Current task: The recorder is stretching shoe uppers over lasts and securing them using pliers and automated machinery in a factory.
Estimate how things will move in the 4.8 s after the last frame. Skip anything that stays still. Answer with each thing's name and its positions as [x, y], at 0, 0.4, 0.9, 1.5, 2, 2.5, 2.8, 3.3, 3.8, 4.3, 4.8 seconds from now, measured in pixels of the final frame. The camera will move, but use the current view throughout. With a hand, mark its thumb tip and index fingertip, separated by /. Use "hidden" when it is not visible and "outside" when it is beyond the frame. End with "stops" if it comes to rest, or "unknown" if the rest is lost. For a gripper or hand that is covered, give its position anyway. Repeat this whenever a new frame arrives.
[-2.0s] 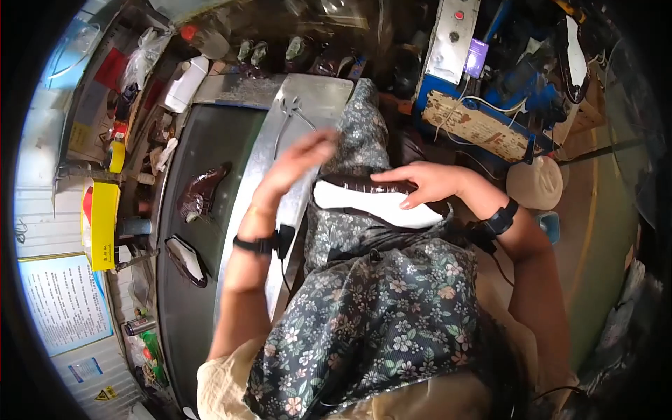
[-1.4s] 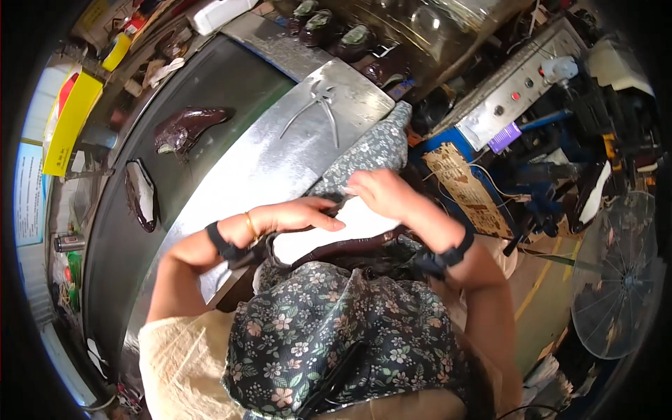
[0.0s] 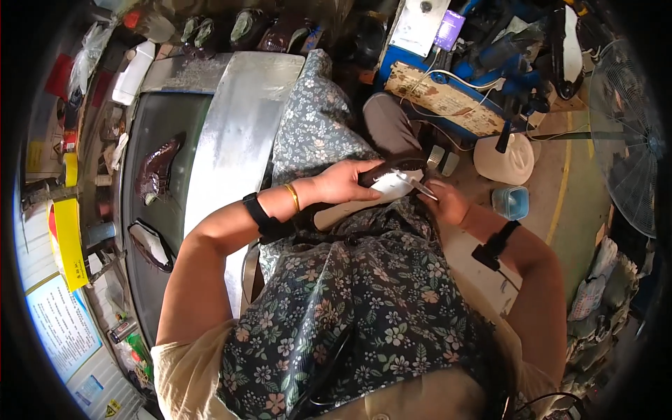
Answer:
metal lasting pliers: [416, 185] [410, 197] [415, 169] [269, 83] [257, 107] stops
brown leather shoe on last: [370, 193] [363, 199] [356, 195] [222, 149] [239, 159] stops
brown leather shoe on last: [567, 50] [567, 50] [567, 50] [567, 50] [567, 50] [526, 42] [341, 179] [408, 132] [319, 23] [326, 18] outside
left hand: [378, 198]/[387, 167] [397, 175]/[391, 182] [377, 194]/[376, 177] [265, 186]/[241, 151] [288, 193]/[283, 174] [360, 139]/[360, 113] [335, 133]/[347, 125] [237, 99]/[218, 76] [230, 41]/[205, 44] [234, 41]/[206, 41] [236, 39]/[209, 40]
right hand: [421, 199]/[426, 194] [425, 217]/[430, 209] [415, 193]/[421, 203] [277, 110]/[285, 98] [513, 40]/[520, 26] [490, 99]/[543, 71] [405, 165]/[372, 124] [469, 140]/[446, 121] [309, 42]/[318, 19] [326, 31]/[332, 18] outside

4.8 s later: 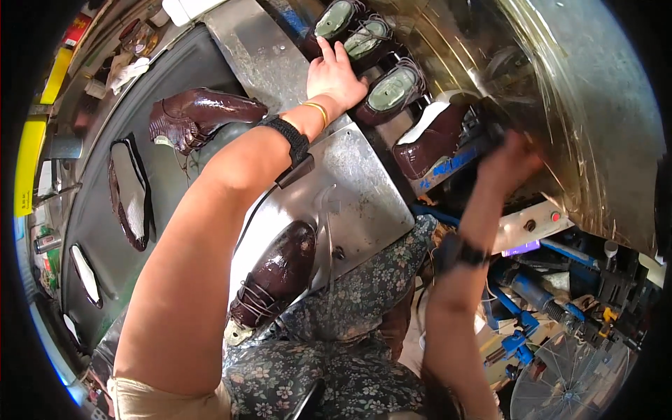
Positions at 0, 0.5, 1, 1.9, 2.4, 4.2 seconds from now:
brown leather shoe on last: [273, 279] [273, 279] [273, 279] [241, 356] [393, 348] [592, 336]
brown leather shoe on last: [433, 134] [423, 135] [433, 120] [437, 131] stops
left hand: [364, 78]/[335, 41] [364, 79]/[342, 42] [369, 77]/[351, 42] [214, 355]/[239, 335] [297, 347]/[316, 331] [258, 157]/[248, 153]
right hand: [511, 130]/[526, 132] [431, 123]/[454, 120] [412, 134]/[437, 117] [287, 391]/[261, 385] [388, 392]/[419, 360] [580, 319]/[600, 314]

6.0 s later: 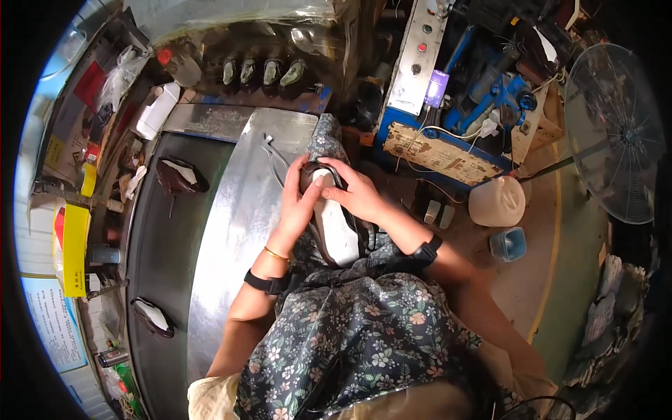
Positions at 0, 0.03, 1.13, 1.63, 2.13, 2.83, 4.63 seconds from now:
metal lasting pliers: [273, 154] [273, 154] [273, 154] [273, 154] [273, 154] [271, 148] [354, 235]
brown leather shoe on last: [334, 215] [333, 216] [336, 220] [344, 213] [323, 218] [319, 266] [340, 257]
left hand: [319, 176]/[309, 156] [319, 180]/[308, 157] [321, 186]/[312, 169] [330, 172]/[321, 159] [307, 181]/[298, 188] [329, 254]/[321, 234] [331, 247]/[318, 236]
right hand: [318, 177]/[318, 151] [319, 179]/[317, 154] [340, 189]/[334, 204] [344, 205]/[349, 193] [319, 203]/[337, 188] [267, 173]/[276, 162] [368, 251]/[379, 248]

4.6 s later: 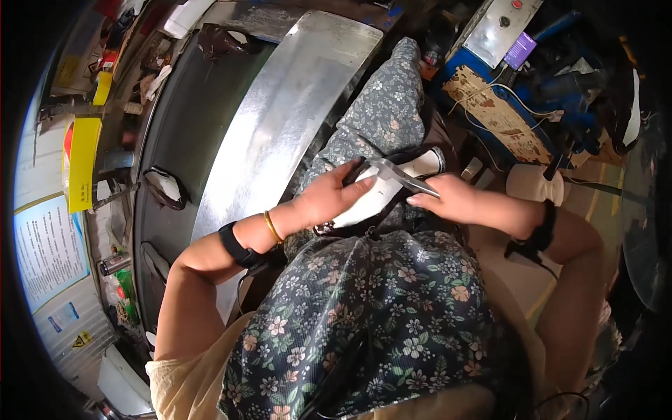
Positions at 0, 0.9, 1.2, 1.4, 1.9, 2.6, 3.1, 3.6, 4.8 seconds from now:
metal lasting pliers: [401, 177] [440, 190] [407, 170] [401, 167] [329, 59] [316, 63] stops
brown leather shoe on last: [627, 110] [627, 110] [627, 110] [627, 110] [627, 110] [637, 97] [362, 128] [362, 45] outside
brown leather shoe on last: [376, 194] [379, 193] [380, 190] [364, 182] [278, 107] [278, 107] [278, 107] [284, 101] [634, 96]
left hand: [371, 183]/[357, 165] [393, 193]/[384, 162] [370, 218]/[382, 166] [346, 202]/[355, 154] [314, 186]/[318, 160] [337, 157]/[338, 149] [337, 85]/[354, 88] [289, 103]/[259, 89] [354, 160]/[356, 145]
right hand: [410, 200]/[421, 199] [426, 233]/[436, 224] [408, 205]/[414, 203] [405, 183]/[412, 191] [332, 85]/[340, 66] [610, 108]/[634, 106] [432, 147]/[432, 82] [401, 48]/[394, 36] [628, 102]/[636, 92]

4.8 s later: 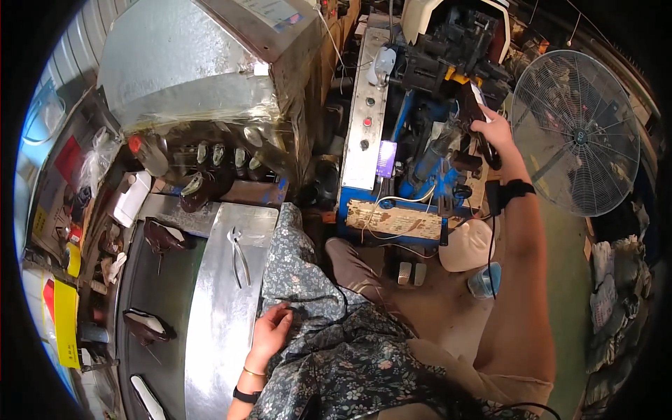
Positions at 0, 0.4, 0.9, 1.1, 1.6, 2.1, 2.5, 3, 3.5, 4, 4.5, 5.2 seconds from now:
brown leather shoe on last: [476, 115] [466, 123] [461, 109] [464, 103] [469, 93] [464, 110] stops
brown leather shoe on last: [168, 237] [168, 237] [168, 237] [168, 237] [162, 236] [257, 272] [307, 318] [298, 292] [299, 294] [304, 291] [290, 291] [281, 293]
left hand: [289, 318]/[287, 306] [306, 322]/[303, 307] [295, 317]/[296, 305] [235, 268]/[223, 258] [179, 236]/[179, 243] [272, 326]/[265, 306] [302, 260]/[319, 267] [283, 260]/[274, 244] [286, 270]/[279, 255] [289, 266]/[283, 249] [251, 260]/[265, 259] [269, 288]/[262, 286]
right hand: [475, 125]/[480, 105] [447, 141]/[460, 113] [449, 133]/[454, 106] [454, 117]/[460, 94] [474, 99]/[475, 82] [266, 224]/[262, 204] [319, 310]/[309, 286] [323, 283]/[320, 287] [312, 267]/[308, 285] [315, 264]/[309, 277] [287, 268]/[283, 256] [284, 289]/[294, 262]

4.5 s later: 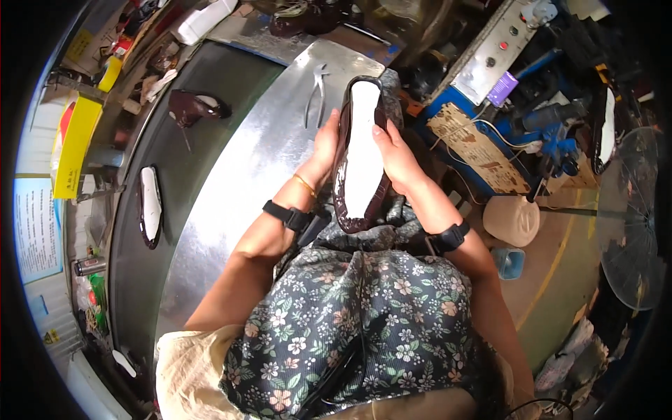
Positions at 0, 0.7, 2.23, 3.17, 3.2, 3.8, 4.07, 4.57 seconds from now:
brown leather shoe on last: [604, 128] [604, 128] [601, 125] [348, 140] [349, 143] [375, 89] [326, 25] [326, 25]
brown leather shoe on last: [362, 154] [354, 151] [264, 133] [264, 133] [264, 133] [272, 122] [262, 130] [566, 97]
left hand: [331, 104]/[345, 110] [338, 142]/[330, 137] [306, 201]/[301, 169] [309, 83]/[348, 83] [304, 84]/[342, 84] [286, 121]/[255, 101] [250, 113]/[258, 107] [332, 169]/[336, 150]
right hand: [373, 128]/[370, 115] [357, 150]/[380, 127] [590, 118]/[604, 120] [381, 177]/[402, 119] [384, 165]/[399, 112] [409, 83]/[403, 68] [298, 86]/[311, 66] [556, 144]/[579, 109]

